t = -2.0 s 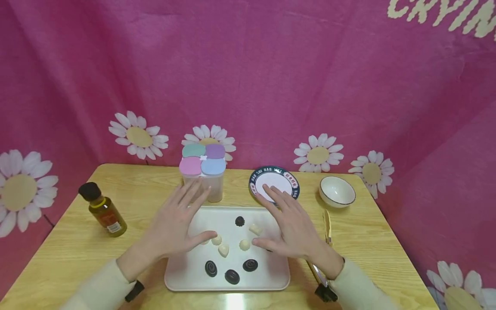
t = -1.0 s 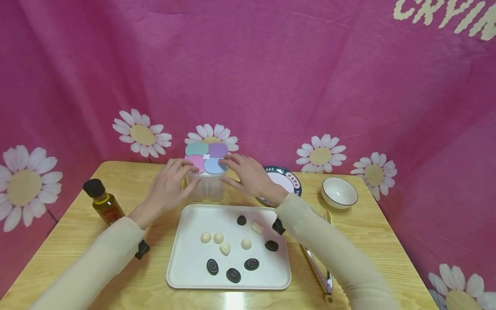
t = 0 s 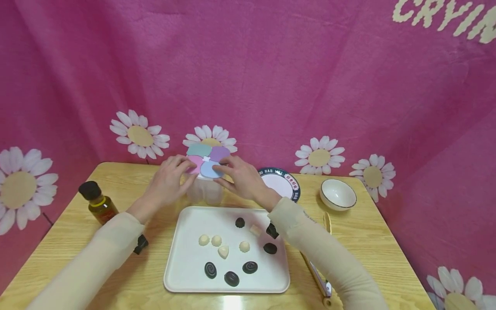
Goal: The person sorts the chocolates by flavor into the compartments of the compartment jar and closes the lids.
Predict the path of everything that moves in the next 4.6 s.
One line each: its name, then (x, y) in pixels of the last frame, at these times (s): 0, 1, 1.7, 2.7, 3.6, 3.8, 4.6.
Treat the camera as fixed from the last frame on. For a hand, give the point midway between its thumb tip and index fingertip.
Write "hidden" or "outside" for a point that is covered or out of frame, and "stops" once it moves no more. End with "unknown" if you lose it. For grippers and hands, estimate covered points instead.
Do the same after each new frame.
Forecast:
left hand: (203, 171) (200, 168) (200, 168) (205, 166) (205, 159) stops
right hand: (219, 174) (210, 175) (209, 175) (219, 164) (227, 156) (241, 161) (302, 204)

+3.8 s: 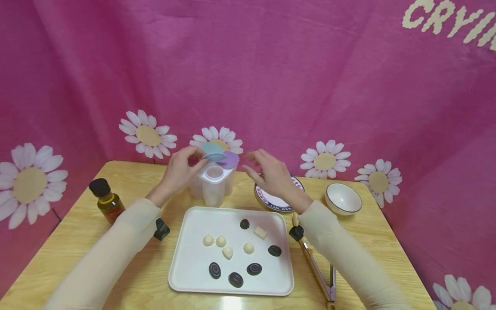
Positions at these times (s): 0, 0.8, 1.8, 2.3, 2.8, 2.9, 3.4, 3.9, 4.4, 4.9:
metal tongs with yellow tips: (321, 264) (321, 264) (321, 264) (322, 258) (322, 257) (322, 257) (328, 244) (326, 240) (320, 254) (314, 257)
right hand: (248, 163) (307, 207) (326, 253) (321, 254) (324, 250) (325, 249) (328, 240) (325, 236) (324, 253) (321, 254)

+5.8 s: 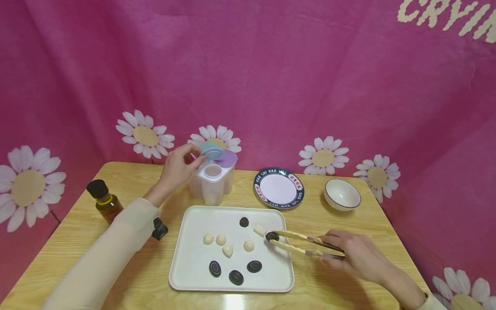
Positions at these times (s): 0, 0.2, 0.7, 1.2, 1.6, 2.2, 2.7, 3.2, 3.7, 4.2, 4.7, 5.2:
metal tongs with yellow tips: (313, 246) (309, 240) (284, 209) (263, 179) (253, 174) (268, 179) (280, 207) (278, 220) (273, 219) (269, 218) (265, 199) (258, 175)
oval dark chocolate: (272, 236) (268, 231) (244, 197) (223, 167) (214, 166) (213, 184) (212, 199) stops
small round dark chocolate: (244, 222) (244, 222) (244, 222) (244, 222) (244, 222) (244, 222) (244, 222) (244, 222) (241, 221) (238, 219) (232, 196) (221, 170)
right hand: (319, 246) (316, 241) (292, 210) (270, 181) (259, 174) (276, 181) (292, 206) (287, 218) (282, 219) (278, 217) (278, 202) (269, 177)

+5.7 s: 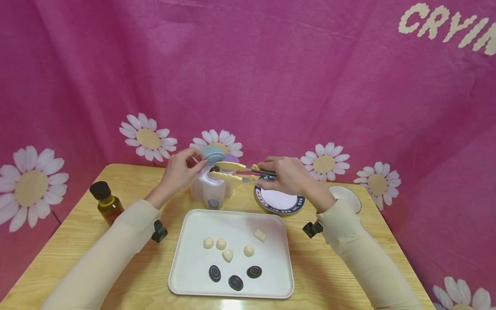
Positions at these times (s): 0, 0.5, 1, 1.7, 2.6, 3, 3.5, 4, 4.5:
metal tongs with yellow tips: (250, 174) (263, 184) (283, 224) (294, 269) (293, 276) (293, 276) (291, 258) (277, 215) (262, 183)
oval dark chocolate: (254, 272) (254, 272) (254, 272) (254, 272) (254, 272) (254, 271) (250, 250) (238, 208) (223, 176)
right hand: (259, 175) (274, 185) (294, 222) (305, 268) (301, 274) (302, 274) (301, 257) (289, 215) (271, 186)

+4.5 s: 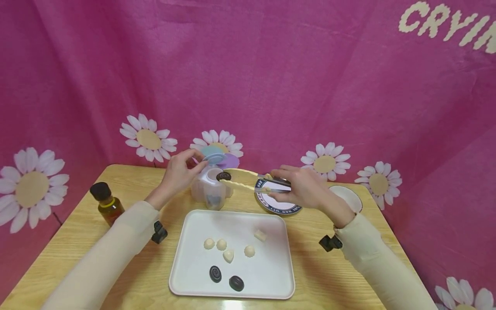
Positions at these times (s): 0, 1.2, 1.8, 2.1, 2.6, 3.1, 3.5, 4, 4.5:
metal tongs with yellow tips: (262, 183) (267, 191) (282, 239) (281, 263) (279, 283) (277, 286) (276, 285) (276, 275) (275, 232)
oval dark chocolate: (236, 283) (236, 283) (236, 283) (236, 283) (236, 283) (235, 283) (235, 282) (234, 271) (234, 221)
right hand: (272, 186) (281, 195) (295, 237) (294, 260) (288, 282) (284, 283) (283, 283) (285, 273) (286, 231)

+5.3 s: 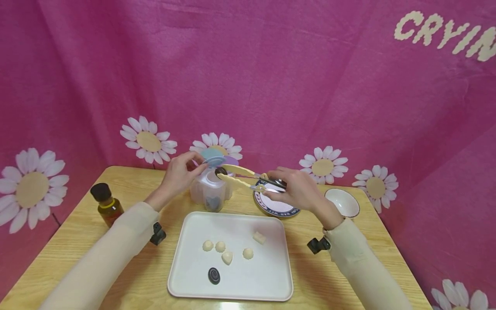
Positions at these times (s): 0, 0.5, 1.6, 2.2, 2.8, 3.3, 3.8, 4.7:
metal tongs with yellow tips: (257, 181) (251, 178) (270, 214) (266, 251) (256, 274) (251, 276) (256, 265) (260, 187)
oval dark chocolate: (214, 276) (214, 276) (214, 276) (214, 276) (214, 276) (213, 277) (217, 265) (222, 178)
right hand: (267, 186) (261, 181) (283, 216) (278, 249) (267, 269) (262, 272) (268, 261) (270, 190)

